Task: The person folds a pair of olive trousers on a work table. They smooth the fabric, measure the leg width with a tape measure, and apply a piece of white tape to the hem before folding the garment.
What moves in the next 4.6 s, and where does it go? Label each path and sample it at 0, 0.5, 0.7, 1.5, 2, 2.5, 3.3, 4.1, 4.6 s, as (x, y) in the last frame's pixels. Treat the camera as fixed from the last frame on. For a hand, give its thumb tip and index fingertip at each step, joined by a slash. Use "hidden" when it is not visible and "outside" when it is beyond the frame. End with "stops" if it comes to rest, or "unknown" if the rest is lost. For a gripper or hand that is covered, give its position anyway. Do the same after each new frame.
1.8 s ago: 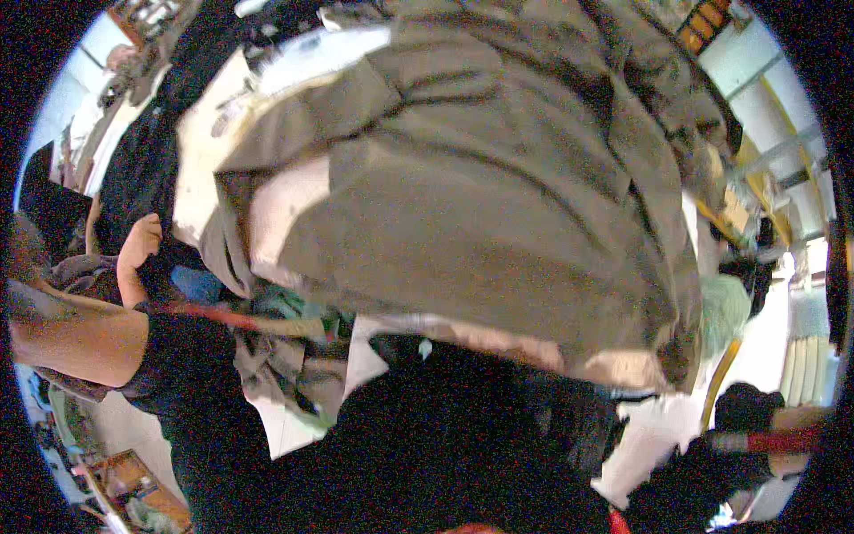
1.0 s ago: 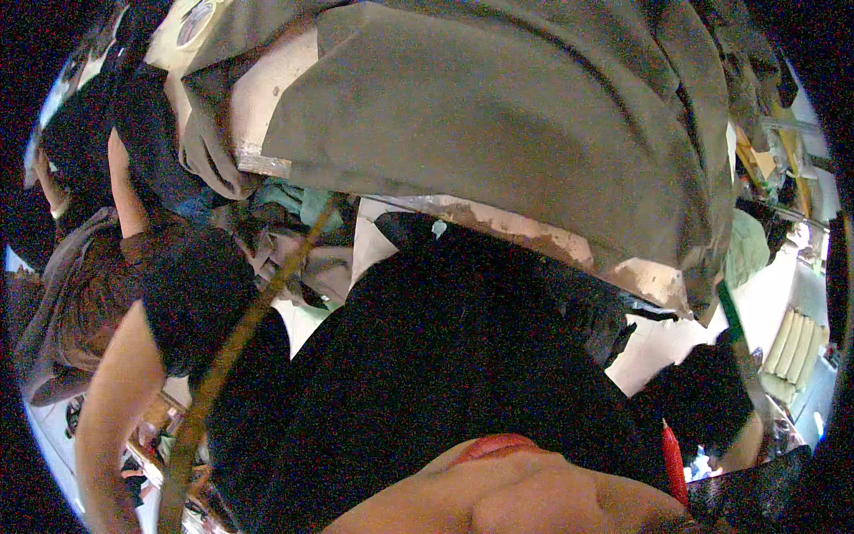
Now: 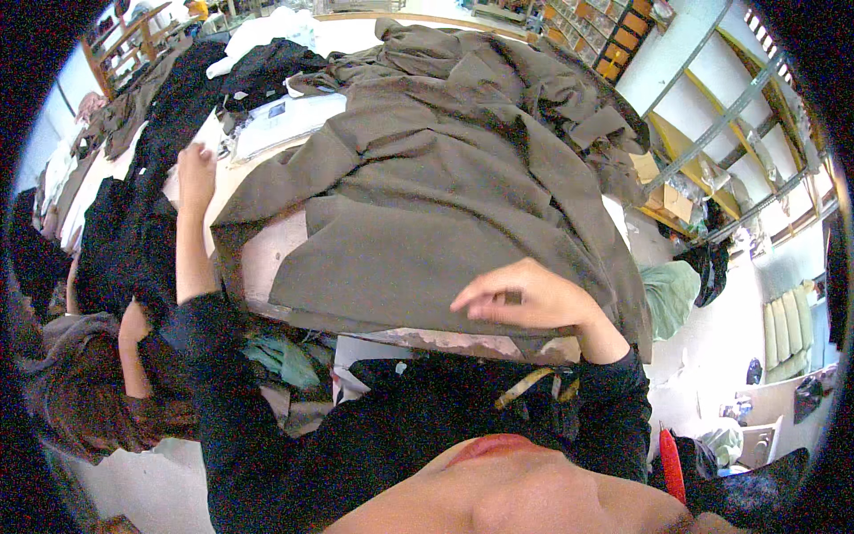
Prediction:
roll of white tape: (208, 155) (478, 201) (464, 195) (467, 208) (459, 205) (446, 195) (435, 198) (435, 200) (436, 208)
left hand: (200, 157)/(197, 143) (449, 230)/(465, 208) (449, 228)/(457, 205) (456, 246)/(466, 228) (449, 249)/(463, 228) (418, 243)/(450, 225) (416, 244)/(439, 228) (417, 248)/(439, 229) (415, 260)/(440, 234)
right hand: (474, 319)/(452, 303) (497, 187)/(490, 156) (486, 194)/(493, 160) (482, 201)/(491, 162) (481, 195)/(483, 165) (465, 213)/(469, 199) (463, 214)/(463, 211) (470, 214)/(471, 219) (468, 226)/(457, 230)

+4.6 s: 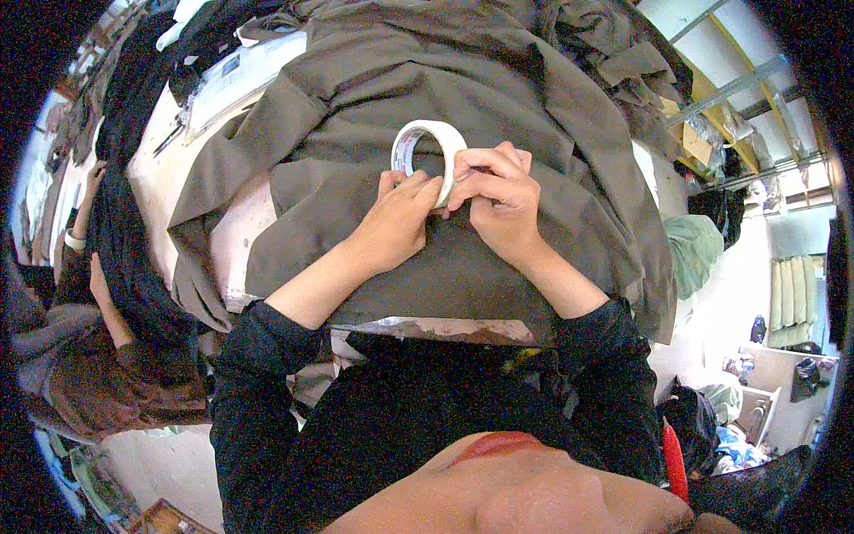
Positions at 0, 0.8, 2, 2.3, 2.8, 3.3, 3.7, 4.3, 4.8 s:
roll of white tape: (428, 162) (423, 167) (425, 177) (417, 177) (416, 179) (413, 196) (382, 174) (394, 165) (393, 159)
small piece of white tape: hidden hidden (447, 194) (438, 195) (452, 194) (437, 195) (464, 257) (500, 347) (500, 347)
left hand: (408, 219)/(436, 188) (406, 222)/(435, 198) (431, 195)/(426, 184) (429, 195)/(430, 176) (433, 192)/(418, 190) (423, 181)/(416, 201) (414, 152)/(398, 156) (436, 181)/(421, 166) (408, 174)/(401, 147)
right hand: (470, 184)/(457, 194) (466, 179)/(468, 164) (472, 153)/(473, 163) (444, 194)/(446, 172) (453, 189)/(452, 187) (448, 191)/(442, 182) (447, 259)/(440, 228) (462, 233)/(500, 195) (393, 214)/(405, 160)

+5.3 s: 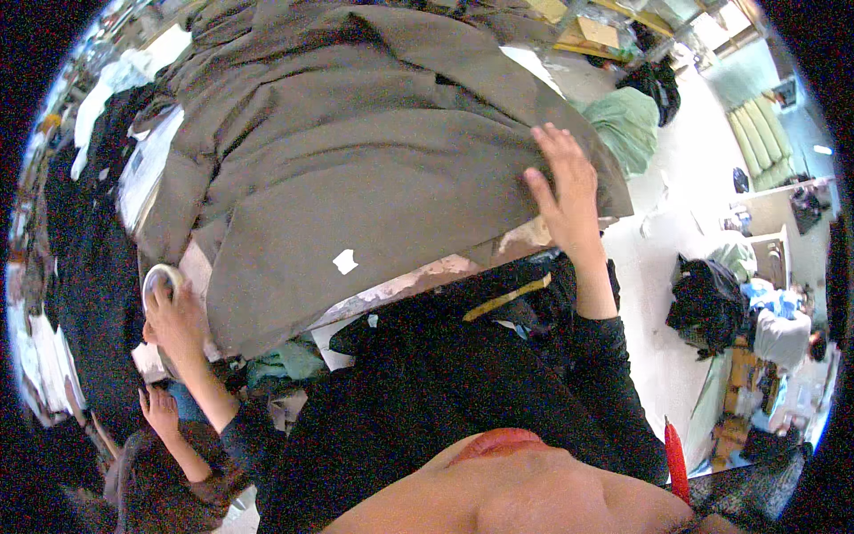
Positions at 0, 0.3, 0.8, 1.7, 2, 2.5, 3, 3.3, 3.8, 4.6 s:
roll of white tape: (163, 291) (167, 298) (186, 300) (146, 193) stops
olive trousers: (380, 167) (380, 167) (380, 167) (388, 167) (392, 204) (443, 119) outside (67, 196) (112, 159) (306, 222)
left hand: (182, 285)/(163, 274) (309, 312)/(290, 274) (209, 292)/(178, 270) (209, 200)/(201, 198) (333, 66)/(337, 77) (318, 6)/outside unknown
right hand: (526, 173)/(531, 140) (549, 194)/(548, 176) (436, 60)/(441, 44) (502, 40)/(511, 45) (392, 123)/(389, 97) unknown

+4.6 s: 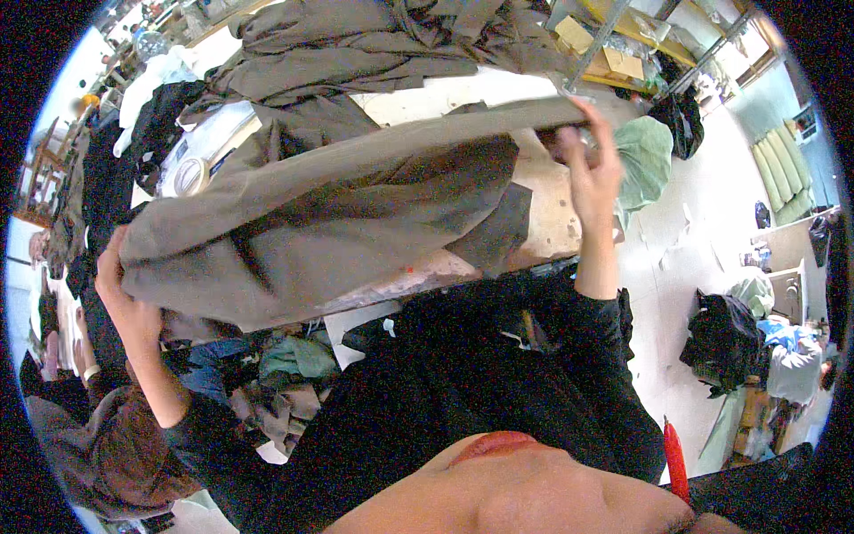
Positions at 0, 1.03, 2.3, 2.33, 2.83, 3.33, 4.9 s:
olive trousers: (334, 214) (237, 53) (330, 222) (330, 221) (336, 205) (336, 203) (347, 200)
left hand: (145, 255)/(128, 229) (75, 245)/(70, 216) (499, 173)/(492, 157) (516, 164)/(503, 152) (481, 127)/(472, 150) (483, 124)/(490, 138) (481, 127)/(487, 125)
right hand: (546, 154)/(556, 117) (637, 40)/(628, 16) (528, 172)/(528, 161) (523, 171)/(525, 159) (505, 158)/(504, 156) (571, 135)/(573, 134) (578, 142)/(571, 128)

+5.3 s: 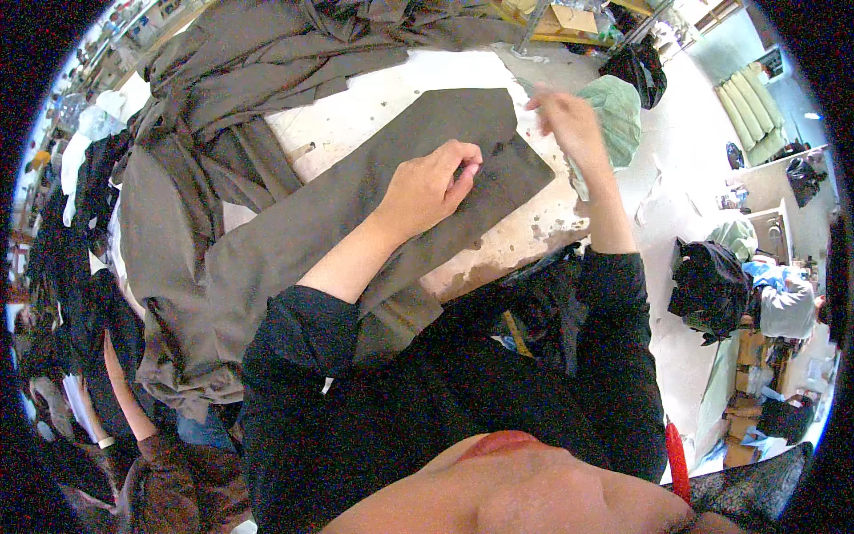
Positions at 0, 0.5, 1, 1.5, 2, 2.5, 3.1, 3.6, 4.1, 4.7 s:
olive trousers: (287, 240) (271, 247) (266, 250) (319, 269) (299, 282) (326, 278) (336, 272) (316, 272) (322, 222) (342, 217)
left hand: (471, 174)/(471, 158) (419, 117)/(418, 117) (451, 135)/(442, 118) (297, 230)/(296, 204) (218, 366)/(200, 350) (219, 380)/(216, 379) (222, 285)/(221, 280) (178, 326)/(166, 303) (227, 296)/(222, 276) (190, 336)/(155, 338)
right hand: (538, 96)/(535, 109) (445, 166)/(451, 145) (516, 134)/(521, 120) (544, 158)/(546, 145) (575, 134)/(578, 124) (556, 139)/(560, 143) (560, 145)/(548, 134) (484, 115)/(498, 112) (577, 120)/(582, 104) (557, 147)/(559, 124)

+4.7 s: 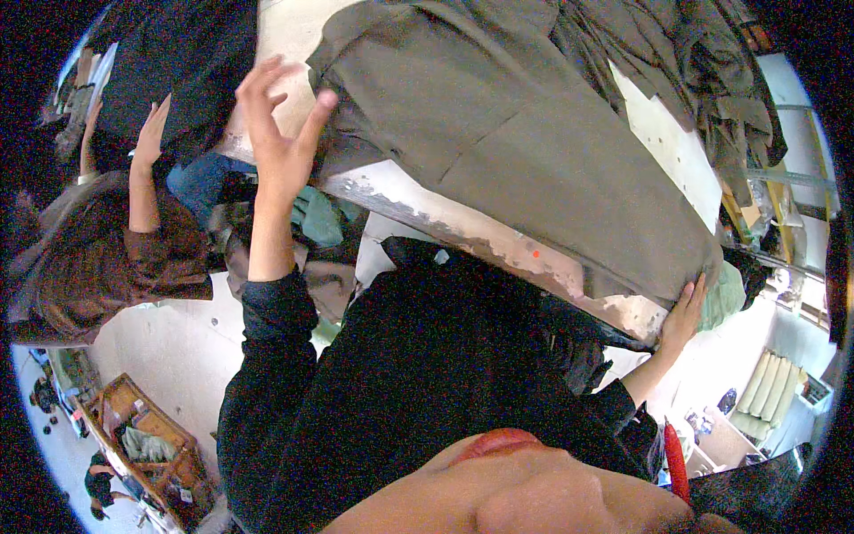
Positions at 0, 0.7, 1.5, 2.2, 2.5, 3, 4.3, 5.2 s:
olive trousers: (514, 147) (486, 133) (487, 105) (487, 97) (501, 96) (517, 109) (488, 108) (486, 114)
left hand: (332, 95)/(288, 57) (309, 100)/(282, 74) (365, 133)/(377, 131) (334, 124)/(360, 110) (462, 171)/(466, 152) (456, 159)/(460, 141) (391, 163)/(385, 140) (380, 178)/(378, 167)
right hand: (689, 283)/(700, 271) (702, 240)/(711, 228) (458, 169)/(459, 150) (493, 164)/(497, 154) (489, 165)/(489, 154) (481, 167)/(485, 146) (518, 164)/(515, 140) (512, 160)/(519, 142)

